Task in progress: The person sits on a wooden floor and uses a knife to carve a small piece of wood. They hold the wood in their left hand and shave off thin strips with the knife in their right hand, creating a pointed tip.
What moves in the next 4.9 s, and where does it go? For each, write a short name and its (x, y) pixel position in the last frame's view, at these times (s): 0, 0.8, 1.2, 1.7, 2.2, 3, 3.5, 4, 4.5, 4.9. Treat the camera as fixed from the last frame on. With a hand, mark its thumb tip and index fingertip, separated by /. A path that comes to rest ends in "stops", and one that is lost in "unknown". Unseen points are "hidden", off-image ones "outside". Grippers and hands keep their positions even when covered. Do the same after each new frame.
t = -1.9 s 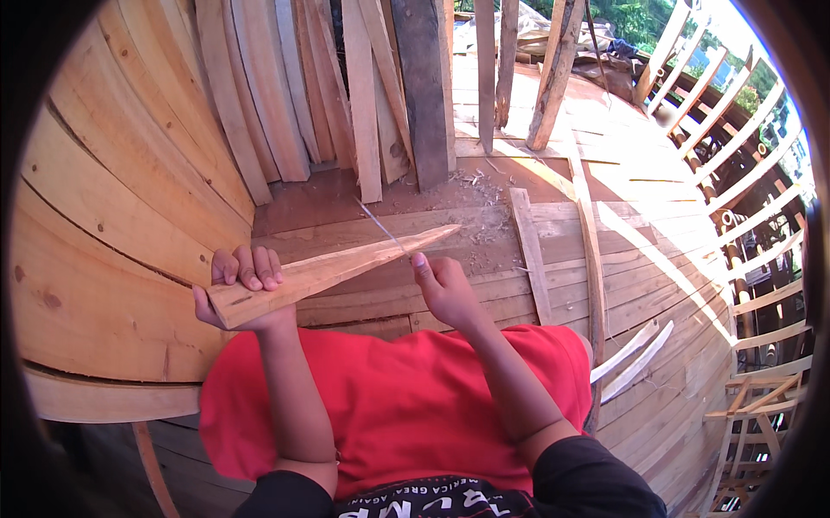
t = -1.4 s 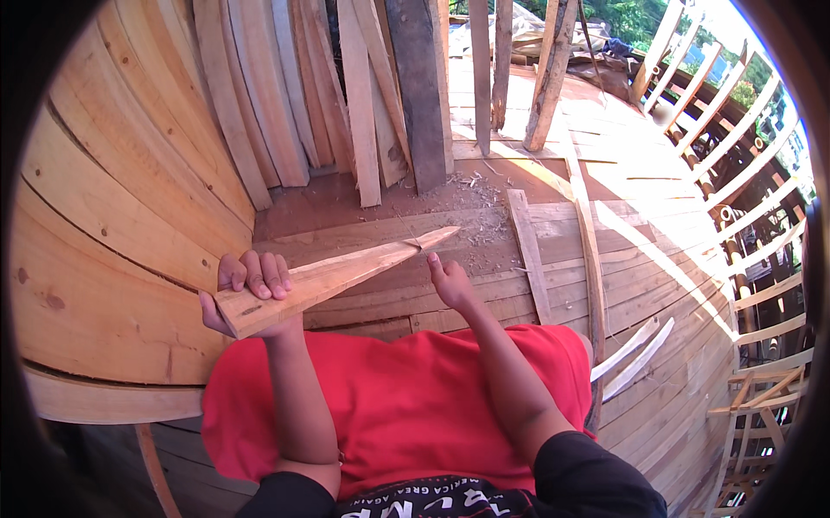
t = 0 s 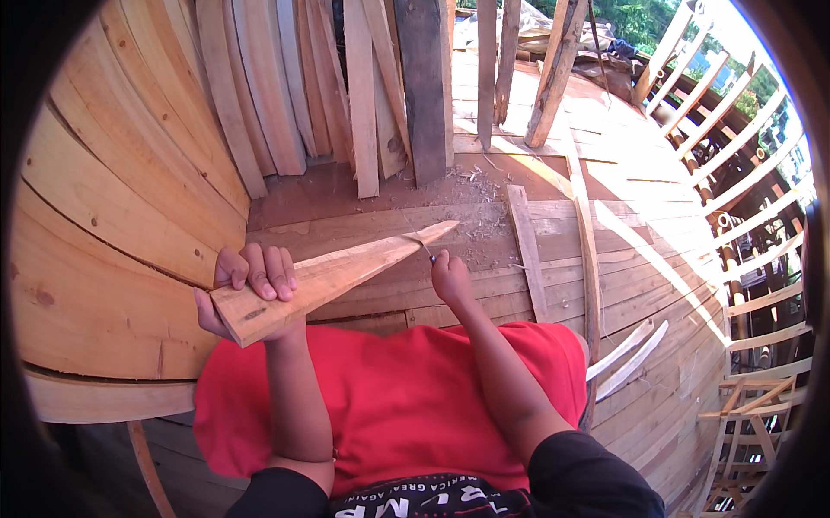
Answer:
tapered wooden stake: (329, 275) (319, 274) (322, 276) (321, 277) (327, 271) (365, 265) (383, 267) (354, 268) (359, 269) (352, 268)
carving knife: (424, 246) (418, 242) (454, 234) (397, 245) (445, 240) (418, 237) (434, 237) (388, 240) stops
left hand: (187, 290)/(239, 287) (181, 291)/(228, 287) (179, 293)/(229, 290) (180, 298)/(227, 291) (182, 292)/(229, 283) (194, 331)/(242, 271) (244, 338)/(266, 301) (217, 329)/(243, 308) (224, 334)/(251, 312) (220, 337)/(246, 309)
right hand: (441, 248)/(440, 271) (439, 240)/(436, 262) (471, 235)/(466, 255) (428, 247)/(427, 266) (455, 251)/(459, 263) (428, 241)/(429, 276) (444, 240)/(443, 267) (409, 244)/(411, 280) (419, 245)/(411, 274) (418, 246)/(412, 273)

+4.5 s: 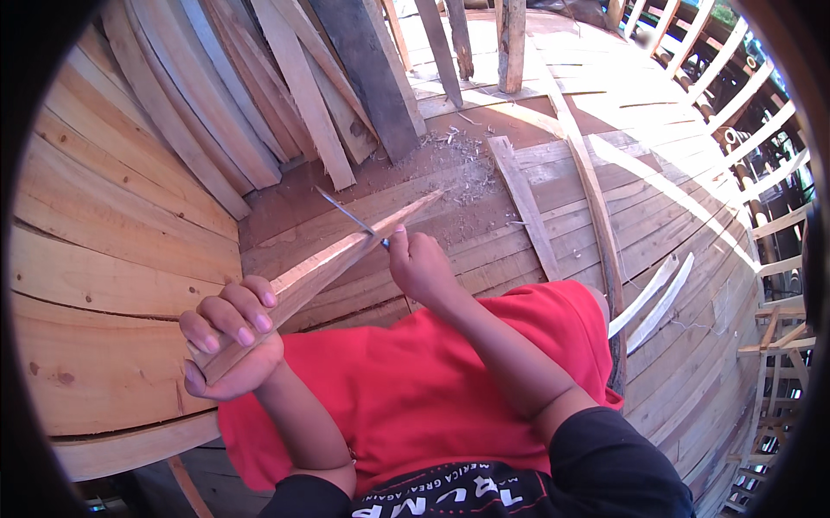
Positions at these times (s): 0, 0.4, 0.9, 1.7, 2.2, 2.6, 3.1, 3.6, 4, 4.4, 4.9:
tapered wooden stake: (309, 277) (301, 278) (311, 275) (307, 277) (291, 286) (288, 288) (298, 290) (306, 284) (302, 296) (286, 296) (281, 290)
carving knife: (370, 231) (365, 232) (401, 214) (369, 234) (375, 228) (380, 222) (375, 229) (418, 213) (423, 212) (399, 217) (411, 216)
left hand: (191, 371)/(210, 345) (189, 373)/(206, 343) (193, 372)/(216, 341) (192, 372)/(215, 344) (182, 361)/(206, 332) (182, 362)/(208, 332) (193, 374)/(224, 341) (188, 367)/(229, 332) (202, 385)/(250, 351) (193, 389)/(240, 355) (193, 386)/(231, 338)
right hand: (402, 226)/(404, 256) (400, 227)/(404, 255) (423, 217)/(419, 242) (397, 229)/(401, 261) (401, 226)/(402, 264) (405, 219)/(410, 256) (404, 226)/(414, 256) (438, 216)/(438, 237) (446, 216)/(447, 239) (416, 216)/(421, 245) (428, 215)/(428, 243)

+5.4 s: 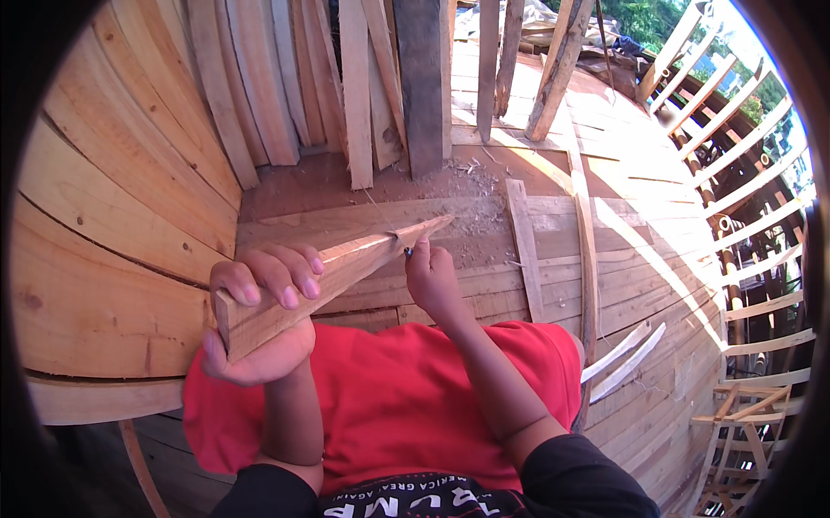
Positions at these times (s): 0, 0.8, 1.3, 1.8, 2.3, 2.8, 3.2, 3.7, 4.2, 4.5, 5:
tapered wooden stake: (328, 273) (346, 295) (348, 289) (343, 298) (345, 302) (364, 281) (357, 272) (386, 272) (370, 260) (391, 249) (374, 275)
carving knife: (398, 242) (403, 234) (398, 236) (403, 237) (395, 240) (438, 229) (424, 230) (448, 230) (415, 233) (411, 227) (376, 254)
left hand: (196, 349)/(248, 297) (211, 353)/(279, 318) (206, 351)/(274, 314) (216, 367)/(275, 321) (238, 378)/(280, 312) (249, 351)/(292, 289) (234, 345)/(268, 293) (254, 363)/(298, 324) (217, 312)/(276, 303) (266, 289)/(313, 298) (181, 368)/(252, 329)
right hand: (418, 238)/(413, 274) (425, 231)/(421, 269) (426, 237)/(427, 273) (430, 238)/(423, 279) (419, 242)/(417, 282) (455, 234)/(447, 260) (444, 236)/(435, 262) (461, 236)/(455, 255) (438, 237)/(431, 262) (438, 234)/(430, 259) (400, 264)/(406, 301)

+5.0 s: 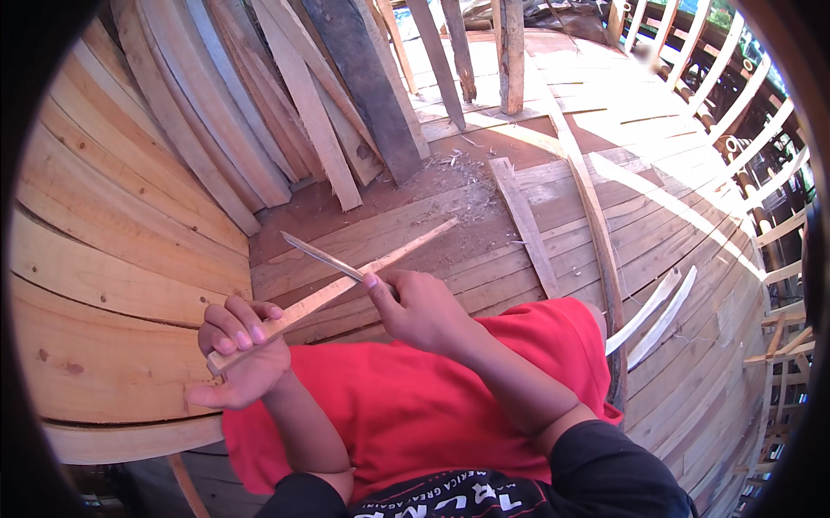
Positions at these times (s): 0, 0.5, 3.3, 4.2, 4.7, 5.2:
tapered wooden stake: (329, 293) (318, 292) (297, 310) (328, 277) (334, 282) (334, 284)
carving knife: (350, 271) (385, 258) (401, 266) (394, 258) (381, 268) (412, 249)
left hand: (187, 394)/(233, 356) (181, 337)/(215, 343) (187, 352)/(232, 338) (215, 318)/(253, 304) (218, 325)/(259, 310) (220, 329)/(266, 312)
right hand: (371, 275)/(393, 308) (393, 262)/(409, 292) (413, 269)/(425, 280) (410, 257)/(416, 283) (410, 259)/(418, 285) (434, 249)/(439, 267)

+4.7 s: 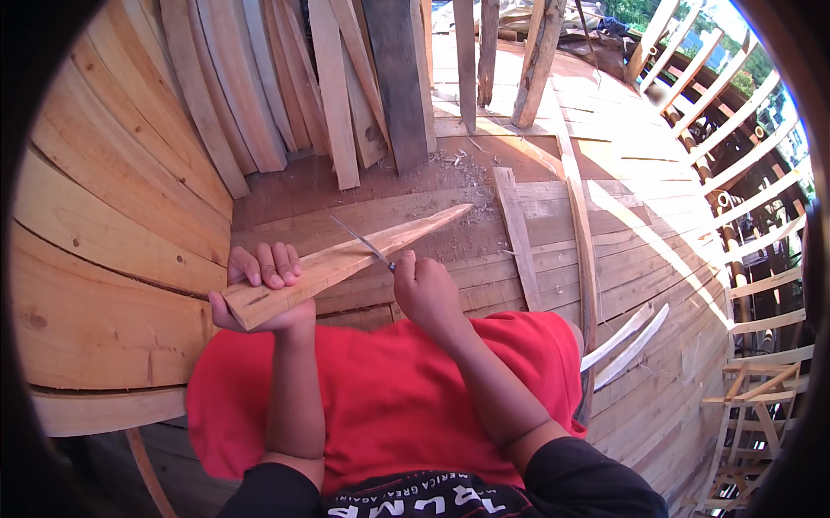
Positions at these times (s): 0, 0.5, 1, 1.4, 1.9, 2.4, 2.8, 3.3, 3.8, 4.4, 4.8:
tapered wooden stake: (342, 262) (345, 264) (350, 268) (346, 265) (335, 257) (335, 270) (334, 266) (349, 259) (359, 259) (354, 268) (345, 262)
carving knife: (379, 254) (412, 241) (442, 235) (440, 233) (415, 238) (403, 247) (414, 246) (400, 240) (436, 234) (442, 232) (431, 233)
left hand: (205, 291)/(254, 279) (209, 296)/(264, 283) (213, 299)/(270, 286) (210, 296)/(266, 283) (200, 284)/(249, 273) (207, 300)/(263, 285) (205, 294)/(257, 283) (207, 288)/(255, 278) (210, 292)/(261, 278) (215, 299)/(269, 286) (206, 288)/(256, 278)
right hand: (412, 250)/(412, 277) (435, 244)/(434, 263) (456, 235)/(451, 257) (455, 235)/(452, 256) (433, 243)/(431, 268) (427, 248)/(427, 272) (433, 245)/(431, 271) (436, 239)/(430, 263) (449, 237)/(442, 257) (459, 236)/(452, 261) (445, 236)/(442, 257)

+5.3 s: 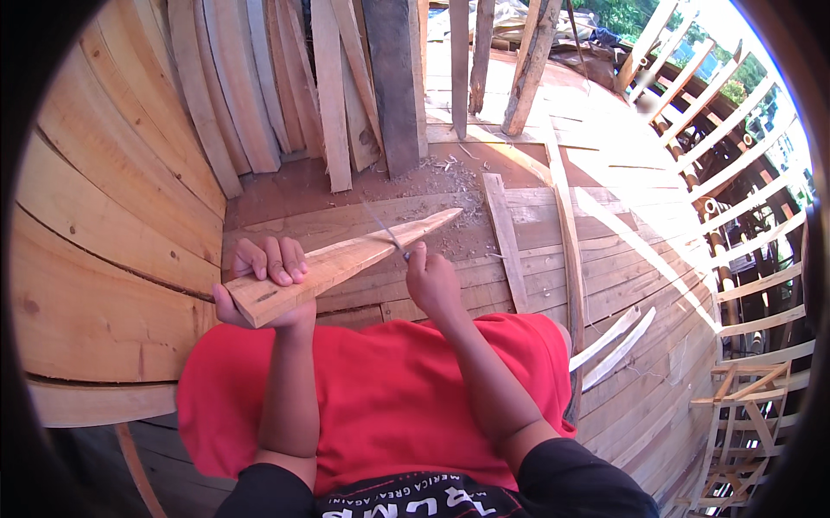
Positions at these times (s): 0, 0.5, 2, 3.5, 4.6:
carving knife: (397, 243) (396, 244) (434, 233) (434, 233) (413, 239)
left hand: (207, 286)/(262, 274) (212, 291)/(268, 277) (216, 273)/(269, 266) (209, 269)/(261, 262) (205, 269)/(254, 263)
right hand: (424, 242)/(419, 268) (424, 243)/(419, 266) (449, 238)/(444, 259) (441, 239)/(440, 254) (428, 239)/(429, 259)

